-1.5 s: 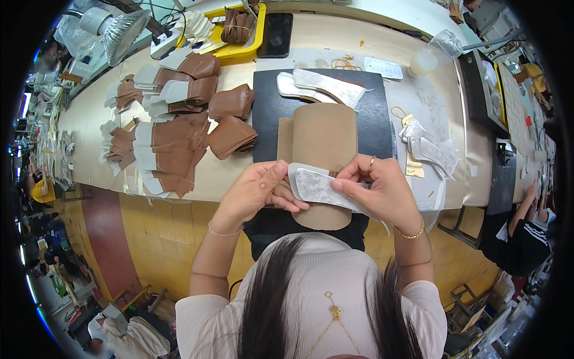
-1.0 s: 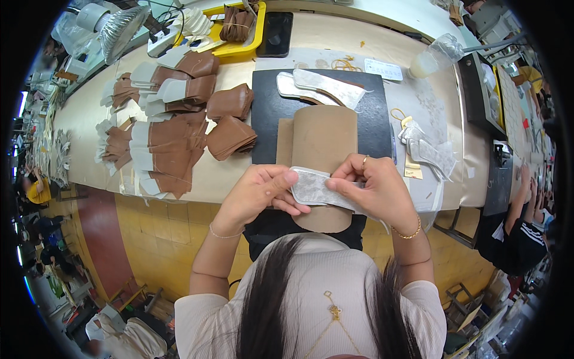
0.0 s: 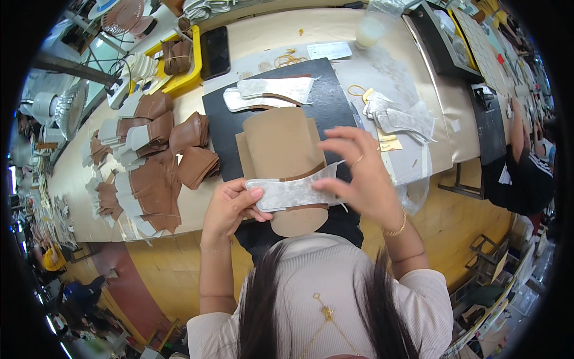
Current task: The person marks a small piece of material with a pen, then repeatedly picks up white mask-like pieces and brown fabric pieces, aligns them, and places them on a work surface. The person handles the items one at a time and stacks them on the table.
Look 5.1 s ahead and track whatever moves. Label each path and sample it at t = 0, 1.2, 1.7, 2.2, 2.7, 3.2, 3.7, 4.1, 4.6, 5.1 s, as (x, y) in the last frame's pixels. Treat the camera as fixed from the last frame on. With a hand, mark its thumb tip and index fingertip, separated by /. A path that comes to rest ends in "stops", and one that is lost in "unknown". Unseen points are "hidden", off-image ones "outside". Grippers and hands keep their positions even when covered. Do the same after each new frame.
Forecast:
white mask-like lining piece: (294, 193) (287, 95) (275, 88) stops
brown leather piece with grey tip: (299, 177) (293, 69) (276, 97) stops
white mask-like lining piece: (406, 121) (406, 121) (406, 121) (398, 116) (390, 120) (366, 122) (361, 126) (370, 152) (293, 205) (294, 205)
brown leather piece with grey tip: hidden hidden hidden hidden (159, 214) (155, 205) (168, 230) (299, 195) (304, 181) (301, 184)
left hand: (256, 187)/(262, 191) (225, 93)/(235, 96) (163, 128)/(157, 128) (143, 198)/(127, 203) (140, 198)/(122, 202) (143, 199)/(138, 203) (156, 243)/(159, 240) (269, 192)/(272, 181) (240, 180)/(269, 194) (264, 197)/(268, 199)
right hand: (320, 183)/(326, 146) (391, 126)/(391, 111) (414, 124)/(415, 112) (417, 133)/(420, 128) (397, 125)/(402, 126) (376, 130)/(381, 128) (371, 127)/(374, 126) (385, 143)/(387, 136) (304, 192)/(312, 188) (304, 200)/(310, 189)

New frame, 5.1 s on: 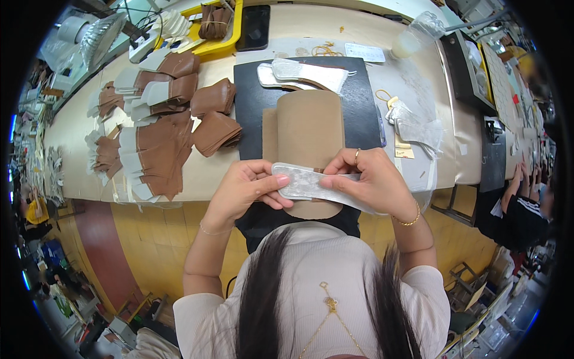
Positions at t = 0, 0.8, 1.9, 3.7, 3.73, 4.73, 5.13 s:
white mask-like lining piece: (321, 186) (302, 186) (324, 71) (304, 76) stops
brown leather piece with grey tip: (318, 171) (306, 173) (335, 55) hidden hidden hidden hidden
white mask-like lining piece: (418, 131) (418, 131) (418, 131) (406, 138) (406, 139) (327, 182) (326, 182)
brown leather piece with grey tip: hidden hidden hidden (199, 183) (214, 179) (324, 168) (321, 168)
left hand: (284, 175)/(286, 179) (264, 182)/(268, 183) (277, 62)/(275, 69) (161, 193)/(159, 188) (174, 192)/(172, 185) (273, 152)/(292, 176) (294, 176)/(293, 181)
right hand: (326, 185)/(332, 175) (329, 194)/(336, 145) (411, 141)/(413, 125) (412, 139)/(414, 136) (412, 138)/(414, 135) (326, 177)/(333, 173) (325, 179)/(332, 173)

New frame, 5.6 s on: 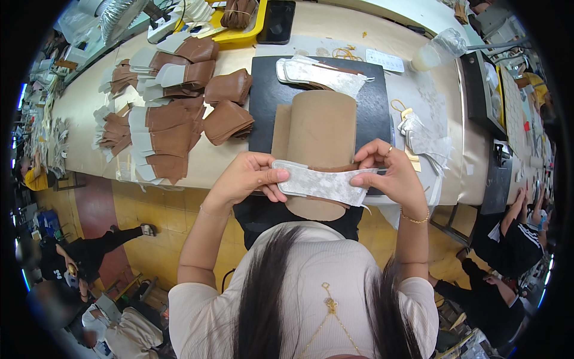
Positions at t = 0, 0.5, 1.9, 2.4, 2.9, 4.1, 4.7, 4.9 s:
white mask-like lining piece: (321, 184) (336, 173) (324, 74) stops
brown leather piece with grey tip: (326, 169) (348, 164) (336, 67) stops
white mask-like lining piece: (427, 141) (427, 141) (427, 141) (424, 144) (417, 146) (381, 190) (327, 185) (326, 184)
brown leather piece with grey tip: hidden hidden hidden (167, 164) (172, 155) (322, 179) (328, 165) (325, 167)
left hand: (285, 171)/(285, 177) (284, 174)/(288, 179) (250, 67)/(240, 69) (149, 139)/(133, 139) (158, 145)/(156, 150) (291, 162)/(297, 173) (289, 164)/(300, 175) (295, 174)/(298, 176)
right hand: (351, 183)/(357, 160) (301, 225)/(293, 179) (436, 153)/(437, 143) (441, 149)/(443, 143) (426, 140)/(426, 135) (387, 176)/(389, 171) (331, 174)/(337, 171) (332, 180)/(337, 169)

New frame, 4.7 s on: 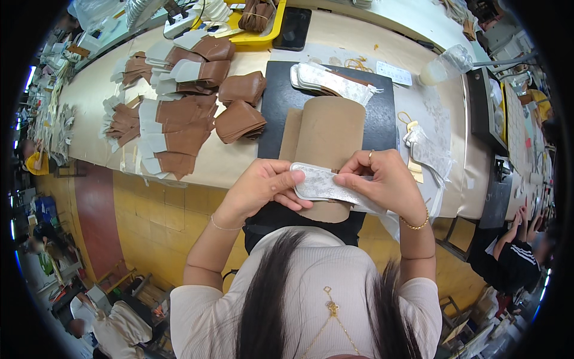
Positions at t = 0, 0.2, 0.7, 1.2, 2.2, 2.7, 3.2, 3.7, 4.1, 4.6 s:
white mask-like lining piece: (336, 187) (334, 187) (320, 186) (338, 180) (340, 85) stops
brown leather piece with grey tip: (335, 171) (332, 172) (327, 173) (339, 170) (355, 79) (351, 79) stops
white mask-like lining piece: (431, 153) (431, 153) (431, 153) (431, 153) (431, 153) (426, 152) (429, 155) (428, 171) (433, 165) (360, 187)
brown leather piece with grey tip: hidden hidden hidden hidden hidden hidden (178, 153) (180, 143) (273, 168) (316, 174)
left hand: (299, 166)/(308, 178) (303, 176)/(306, 179) (288, 173)/(292, 177) (276, 173)/(283, 173) (320, 69)/(310, 74) (173, 115)/(157, 114) (168, 138)/(158, 142) (161, 139)/(165, 131) (228, 171)/(245, 154) (292, 152)/(305, 171)
right hand: (339, 178)/(345, 176) (340, 184)/(345, 174) (345, 187)/(353, 154) (277, 237)/(272, 180) (430, 163)/(431, 151) (429, 162)/(433, 153) (430, 171)/(433, 166) (429, 176)/(432, 176) (434, 163)/(438, 160) (363, 178)/(366, 176)

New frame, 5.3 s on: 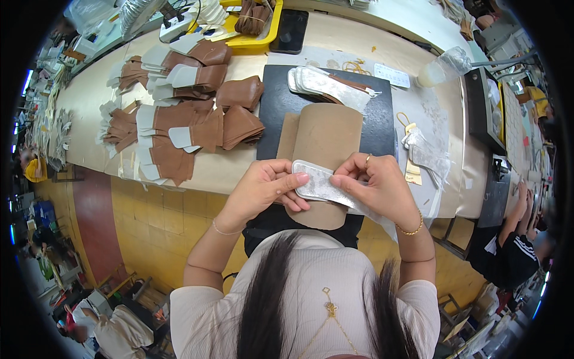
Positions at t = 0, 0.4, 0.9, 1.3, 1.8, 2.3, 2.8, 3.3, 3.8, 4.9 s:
white mask-like lining piece: (336, 187) (324, 189) (312, 187) (316, 185) (314, 149) (331, 89) stops
brown leather piece with grey tip: (335, 172) (330, 173) (324, 173) (340, 172) (313, 170) hidden hidden hidden hidden hidden
white mask-like lining piece: (430, 154) (430, 154) (430, 154) (430, 154) (430, 154) (430, 154) (427, 152) (434, 159) (435, 187) (439, 178)
brown leather piece with grey tip: (198, 134) (198, 134) (198, 134) (198, 134) (198, 134) (200, 134) (201, 134) (164, 143) (170, 144) (225, 163)
left hand: (303, 171)/(305, 181) (282, 170)/(280, 180) (278, 172)/(281, 176) (279, 176)/(281, 180) (279, 124)/(289, 125) (225, 76)/(219, 74) (186, 135)/(168, 134) (149, 147)/(144, 152) (153, 154)/(157, 143) (197, 169)/(210, 158)
right hand: (334, 180)/(339, 177) (353, 196)/(360, 171) (343, 187)/(362, 149) (296, 237)/(293, 190) (395, 185)/(395, 156) (428, 166)/(429, 154) (432, 166)/(433, 161) (440, 162)/(442, 158) (435, 183)/(438, 184) (436, 170)/(435, 167)

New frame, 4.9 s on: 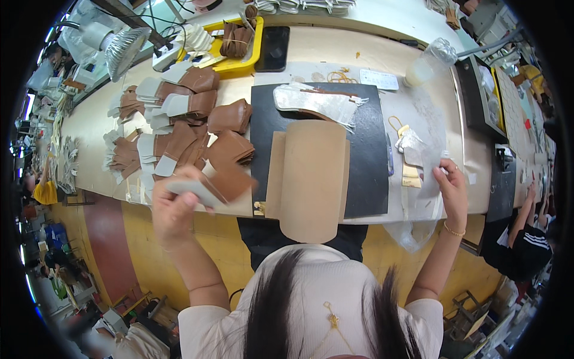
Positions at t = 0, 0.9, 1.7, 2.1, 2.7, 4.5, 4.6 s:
white mask-like lining piece: (433, 180) (309, 204) (313, 201) (332, 198) (308, 195) (315, 107) (315, 107)
brown leather piece with grey tip: (218, 187) (316, 187) (319, 188) (333, 182) (322, 181) hidden hidden
white mask-like lining piece: hidden (425, 157) (425, 157) (425, 157) (425, 157) (436, 158) (414, 184)
brown leather piece with grey tip: (176, 149) (176, 149) (176, 149) (176, 149) (176, 149) (315, 234) (324, 210)
left hand: (190, 194)/(203, 183) (264, 172)/(291, 194) (280, 189)/(285, 193) (265, 189)/(271, 188) (265, 183)/(269, 184) (263, 202)/(261, 196) (290, 189)/(288, 191)
right hand: (433, 170)/(432, 167) (315, 194)/(324, 192) (336, 199)/(345, 172) (271, 256)/(263, 199) (346, 211)/(348, 170) (441, 168)/(443, 161) (419, 185)/(422, 178)

